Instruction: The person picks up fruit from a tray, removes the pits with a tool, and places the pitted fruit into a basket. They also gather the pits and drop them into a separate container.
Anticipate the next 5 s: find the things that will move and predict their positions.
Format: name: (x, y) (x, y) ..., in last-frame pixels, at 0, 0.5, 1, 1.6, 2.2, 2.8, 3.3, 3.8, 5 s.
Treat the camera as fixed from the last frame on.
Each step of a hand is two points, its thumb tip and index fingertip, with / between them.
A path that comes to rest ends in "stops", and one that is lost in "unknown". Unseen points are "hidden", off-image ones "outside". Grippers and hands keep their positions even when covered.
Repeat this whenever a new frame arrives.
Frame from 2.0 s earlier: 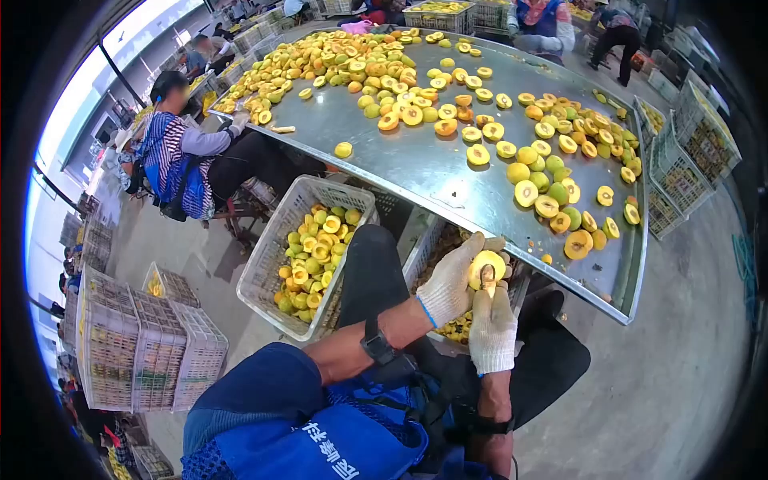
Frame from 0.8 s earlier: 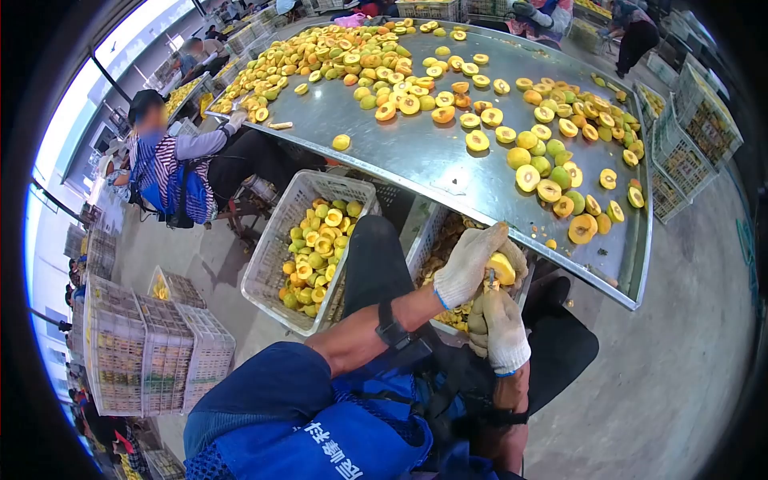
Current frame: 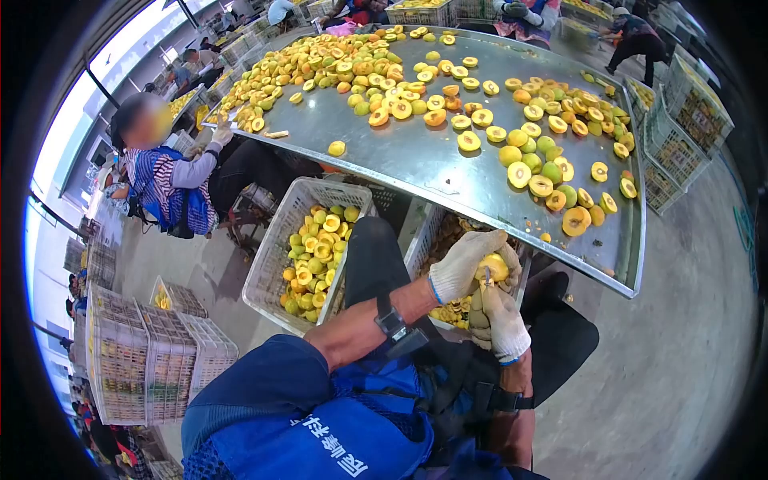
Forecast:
wooden-handled pitting tool: (485, 282) (487, 275) (486, 271) (482, 290) (500, 284) (512, 282) (524, 266) (503, 263) (493, 268)
yellow peach half: (493, 268) (495, 254) (491, 247) (309, 199) hidden hidden hidden hidden hidden
yellow peach half: (518, 175) (518, 175) (518, 175) (518, 175) (518, 175) (519, 176) (484, 212) (490, 237) (493, 250)
left hand: (503, 234)/(511, 269) (495, 223)/(508, 247) (485, 216)/(494, 243) (304, 174)/(310, 185) (511, 165)/(496, 168) (521, 176)/(511, 167) (500, 234)/(499, 216) (482, 214)/(502, 220) (491, 226)/(504, 240)
right hand: (487, 286)/(481, 307) (480, 283)/(474, 288) (480, 275)/(483, 282) (474, 293)/(495, 280) (495, 287)/(493, 288) (505, 287)/(498, 289) (520, 270)/(509, 269) (499, 274)/(498, 277) (485, 275)/(481, 269)

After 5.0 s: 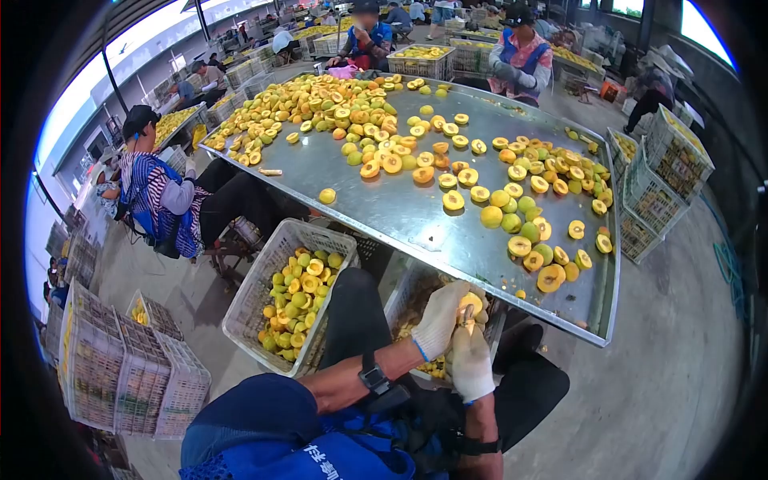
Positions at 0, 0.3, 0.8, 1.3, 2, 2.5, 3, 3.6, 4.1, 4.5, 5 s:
wooden-handled pitting tool: (469, 323) (470, 323) (464, 323) (480, 327) (482, 323) (448, 320) (444, 309) (440, 316) (440, 317) (446, 315) (447, 317)
yellow peach half: (470, 307) (469, 308) (465, 308) (475, 308) (439, 300) (436, 297) (435, 299) (435, 304) (435, 300) stops
left hand: (469, 286)/(481, 298) (466, 283)/(484, 297) (464, 291)/(474, 296) (472, 287)/(483, 300) (433, 296)/(445, 284) (422, 284)/(443, 281) (415, 280)/(441, 285) (422, 286)/(440, 291) stops
right hand: (462, 329)/(458, 323) (463, 331)/(454, 328) (458, 334)/(454, 330) (478, 327)/(466, 333) (474, 328)/(467, 328) (445, 331)/(446, 332) (439, 317)/(442, 307) (433, 322)/(437, 326) (431, 325)/(435, 322) (439, 324)/(442, 319) (438, 326)/(443, 326)

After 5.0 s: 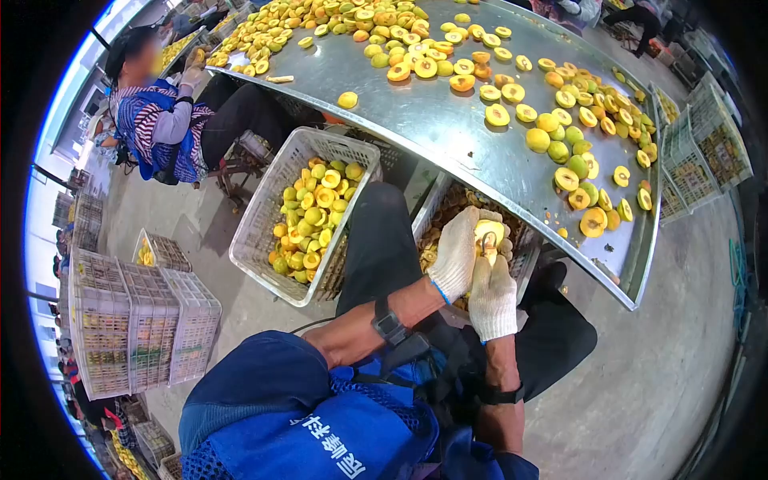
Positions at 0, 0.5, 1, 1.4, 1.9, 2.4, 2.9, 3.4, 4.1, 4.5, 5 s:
wooden-handled pitting tool: (490, 252) (490, 255) (496, 257) (504, 257) (497, 263) (502, 265) (506, 268) (512, 269) (511, 276) stops
yellow peach half: (488, 234) (495, 235) (501, 237) (505, 240) (506, 247) (512, 250) (517, 253) (520, 253) (526, 265) stops
left hand: (474, 211)/(494, 219) (486, 209)/(501, 223) (492, 216)/(506, 226) (502, 215)/(515, 225) (504, 211)/(517, 237) (516, 214)/(525, 246) (526, 219)/(529, 246) (511, 208)/(529, 240) (524, 222)/(537, 258) (534, 225)/(540, 260) (536, 227)/(544, 265)
right hand: (480, 262)/(483, 260) (482, 262)/(484, 252) (486, 263)/(493, 250) (494, 265)/(485, 264) (488, 272)/(480, 272) (495, 271)/(484, 281) (503, 271)/(495, 280) (512, 274)/(502, 300) (503, 285)/(497, 304) (503, 286)/(498, 306) (513, 283)/(501, 307)

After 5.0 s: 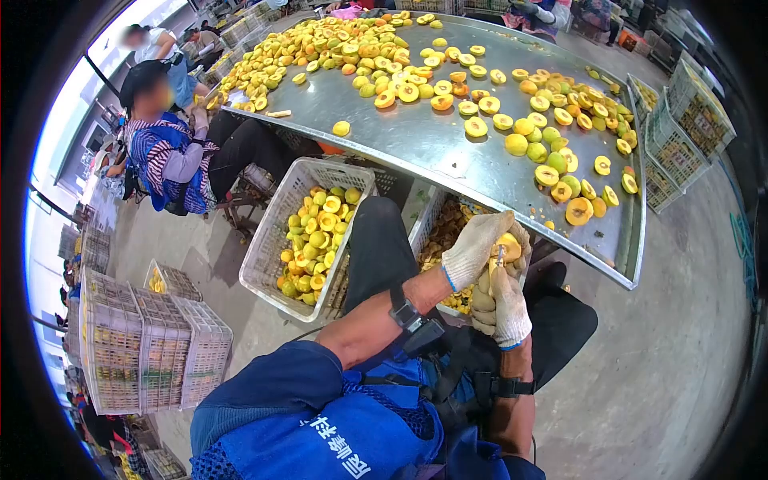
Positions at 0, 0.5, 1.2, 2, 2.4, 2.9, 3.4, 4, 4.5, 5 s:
wooden-handled pitting tool: (498, 263) (492, 266) (496, 263) (491, 260) (480, 248) (485, 260) (511, 263) (521, 264) (537, 249) (522, 250)
yellow peach half: (506, 248) (498, 252) (501, 241) (324, 190) hidden hidden hidden hidden hidden hidden
yellow peach half: (546, 175) (546, 175) (546, 175) (546, 175) (546, 175) (546, 175) (546, 175) (552, 187) (522, 208) (514, 235)
left hand: (509, 210)/(524, 245) (507, 215)/(521, 247) (501, 217)/(506, 233) (336, 192)/(324, 175) (378, 206)/(385, 200) (477, 246)/(476, 237) (525, 193)/(518, 192) (556, 186)/(545, 176) (521, 195)/(534, 196) (513, 236)/(518, 218)
right hand: (499, 267)/(490, 291) (496, 269)/(488, 288) (494, 262)/(485, 276) (482, 269)/(484, 258) (479, 257)/(487, 239) (484, 267)/(490, 247) (502, 264)/(499, 270) (512, 265)/(510, 266) (533, 254)/(522, 258) (516, 256)/(515, 257)

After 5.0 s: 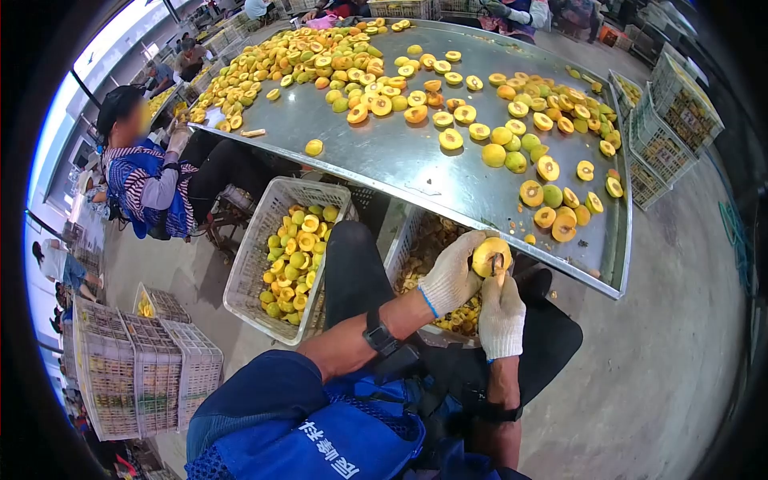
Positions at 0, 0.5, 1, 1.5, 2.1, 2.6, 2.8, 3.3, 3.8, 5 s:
wooden-handled pitting tool: (499, 272) (489, 272) (486, 275) (479, 283) stops
yellow peach half: (491, 257) (482, 259) (483, 260) (482, 266) (485, 268) (488, 269) (488, 271) (492, 273) (495, 269) (487, 271)
left hand: (489, 258)/(494, 239) (469, 230)/(493, 241) (467, 227)/(494, 244) (481, 231)/(497, 254) (488, 233)/(502, 257) (482, 233)/(502, 260) (486, 233)/(504, 263) (517, 248)/(512, 273) (495, 233)/(506, 260) (481, 239)/(484, 247)
right hand: (493, 280)/(492, 279) (485, 278)/(489, 270) (477, 280)/(481, 278) (470, 290)/(468, 289) (475, 286)/(471, 300) (480, 287)/(474, 309) (479, 288)/(473, 309) (486, 287)/(474, 309) (490, 285)/(475, 305) (476, 285)/(464, 293)

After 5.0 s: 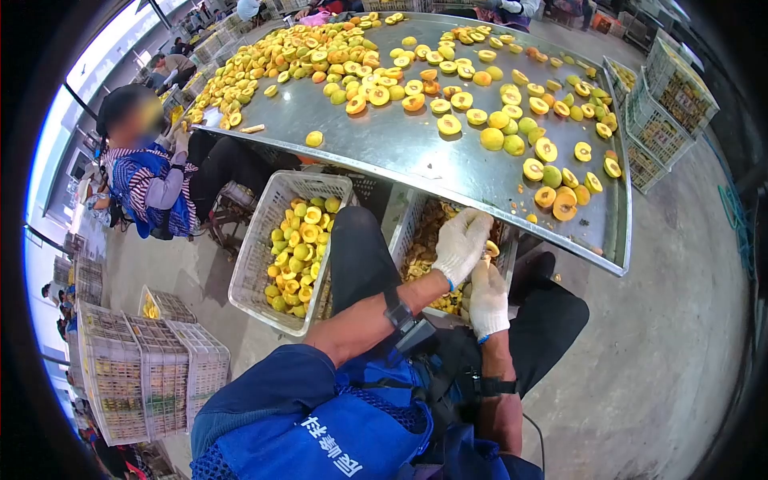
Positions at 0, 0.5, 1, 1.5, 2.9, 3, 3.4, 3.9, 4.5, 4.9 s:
wooden-handled pitting tool: (486, 260) (486, 262) (476, 258) (493, 264) (510, 247) (503, 246) (486, 240) (479, 250) (470, 258) (472, 270)
yellow peach half: (491, 248) (322, 182) hidden hidden hidden hidden hidden hidden hidden hidden
orange-yellow peach half: (533, 169) (533, 169) (533, 169) (533, 169) (490, 218) (490, 220) (477, 225) (478, 232) (477, 243) (471, 240)
left hand: (483, 217)/(487, 225) (309, 156)/(323, 164) (465, 242)/(456, 225) (491, 228)/(488, 215) (508, 232)/(502, 217) (504, 230)/(503, 213) (471, 206)/(490, 212) (464, 204)/(490, 223) (480, 205)/(492, 240) (469, 203)/(484, 232)
right hand: (481, 264)/(469, 273) (479, 266)/(491, 257) (471, 267)/(479, 250) (485, 272)/(485, 268) (508, 256)/(503, 259) (499, 256)/(499, 259) (482, 250)/(486, 236) (474, 259)/(476, 254) (473, 263)/(470, 283) (483, 268)/(465, 285)

